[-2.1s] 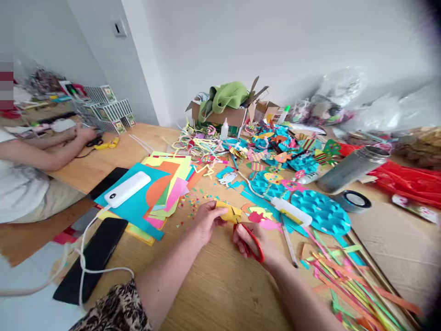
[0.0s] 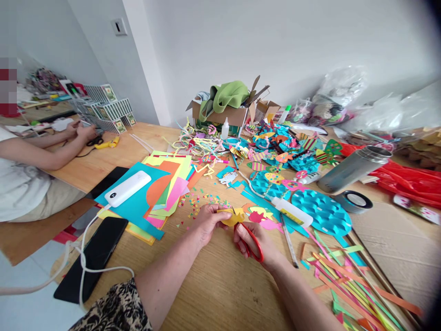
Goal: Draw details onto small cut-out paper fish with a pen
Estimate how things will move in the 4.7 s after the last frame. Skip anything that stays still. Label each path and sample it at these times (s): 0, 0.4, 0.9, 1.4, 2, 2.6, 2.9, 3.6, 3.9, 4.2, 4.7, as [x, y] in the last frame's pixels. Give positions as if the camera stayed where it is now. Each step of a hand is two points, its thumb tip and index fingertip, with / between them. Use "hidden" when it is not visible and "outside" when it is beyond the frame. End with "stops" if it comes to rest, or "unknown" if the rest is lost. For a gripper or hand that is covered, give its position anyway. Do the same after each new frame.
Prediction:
left hand: [236, 214]/[231, 216] [236, 215]/[232, 216] [234, 216]/[230, 215] [234, 215]/[230, 217] [234, 216]/[230, 217] [230, 207]/[230, 214] [230, 209]/[231, 210] [231, 209]/[230, 215] [229, 207]/[230, 209] [234, 209]/[230, 216] [229, 205]/[230, 210]
right hand: [235, 224]/[238, 243] [232, 228]/[238, 243] [230, 230]/[239, 245] stops

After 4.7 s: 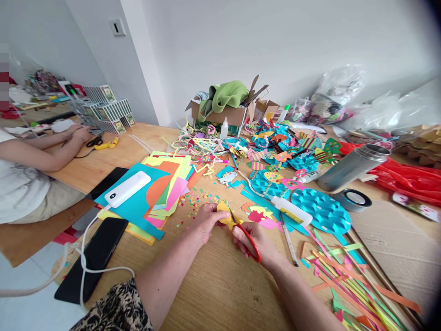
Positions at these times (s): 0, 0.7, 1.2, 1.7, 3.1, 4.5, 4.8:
left hand: [228, 205]/[230, 210] [230, 207]/[230, 211] [233, 208]/[230, 215] [230, 208]/[231, 210] [233, 215]/[232, 216] stops

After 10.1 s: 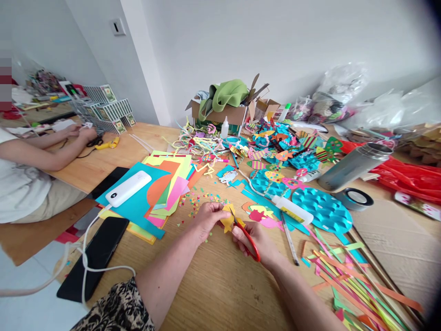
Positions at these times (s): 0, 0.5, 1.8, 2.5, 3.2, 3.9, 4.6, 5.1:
left hand: [234, 215]/[227, 216] [233, 213]/[227, 216] [230, 207]/[228, 214] [234, 211]/[227, 214] [234, 212]/[227, 215] [230, 206]/[228, 211] [234, 212]/[227, 214] [233, 215]/[228, 215]

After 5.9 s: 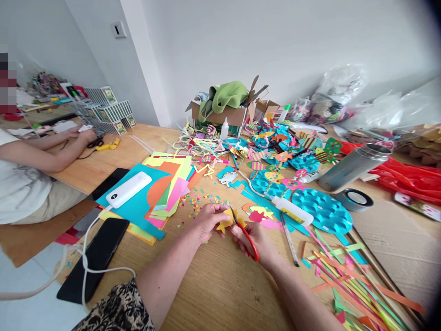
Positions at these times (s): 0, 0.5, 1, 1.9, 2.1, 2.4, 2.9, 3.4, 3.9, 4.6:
yellow paper fish cut-out: [225, 220] [221, 205] [220, 204] [220, 206] [220, 206] [221, 206] [221, 206] [222, 210] [226, 221] [227, 222]
left hand: [234, 218]/[230, 214] [226, 202]/[228, 208] [225, 203]/[227, 203] [234, 212]/[229, 212] [234, 211]/[230, 211] [234, 211]/[230, 212] [234, 211]/[230, 211] [230, 206]/[224, 206] [233, 213]/[227, 208] [234, 213]/[228, 214]
right hand: [226, 229]/[239, 244] [227, 228]/[241, 246] [226, 230]/[238, 244] [227, 229]/[238, 244] [227, 229]/[239, 244] [227, 229]/[239, 244] [228, 229]/[239, 244] [227, 230]/[239, 245] [233, 223]/[237, 244] [233, 224]/[237, 244]

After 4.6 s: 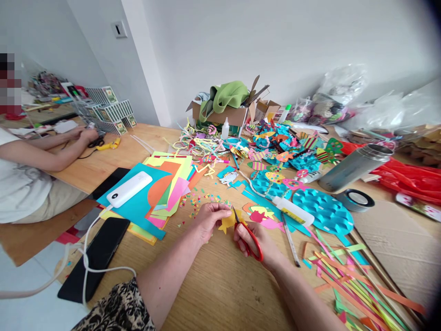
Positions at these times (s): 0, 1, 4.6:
red-handled scissors: [246, 233] [246, 234] [270, 234]
yellow paper fish cut-out: [227, 222] [227, 223] [244, 220]
left hand: [235, 213]/[229, 214] [234, 214]/[230, 216] [243, 218]/[235, 216]
right hand: [234, 224]/[238, 244] [230, 230]/[240, 244] [251, 224]/[263, 227]

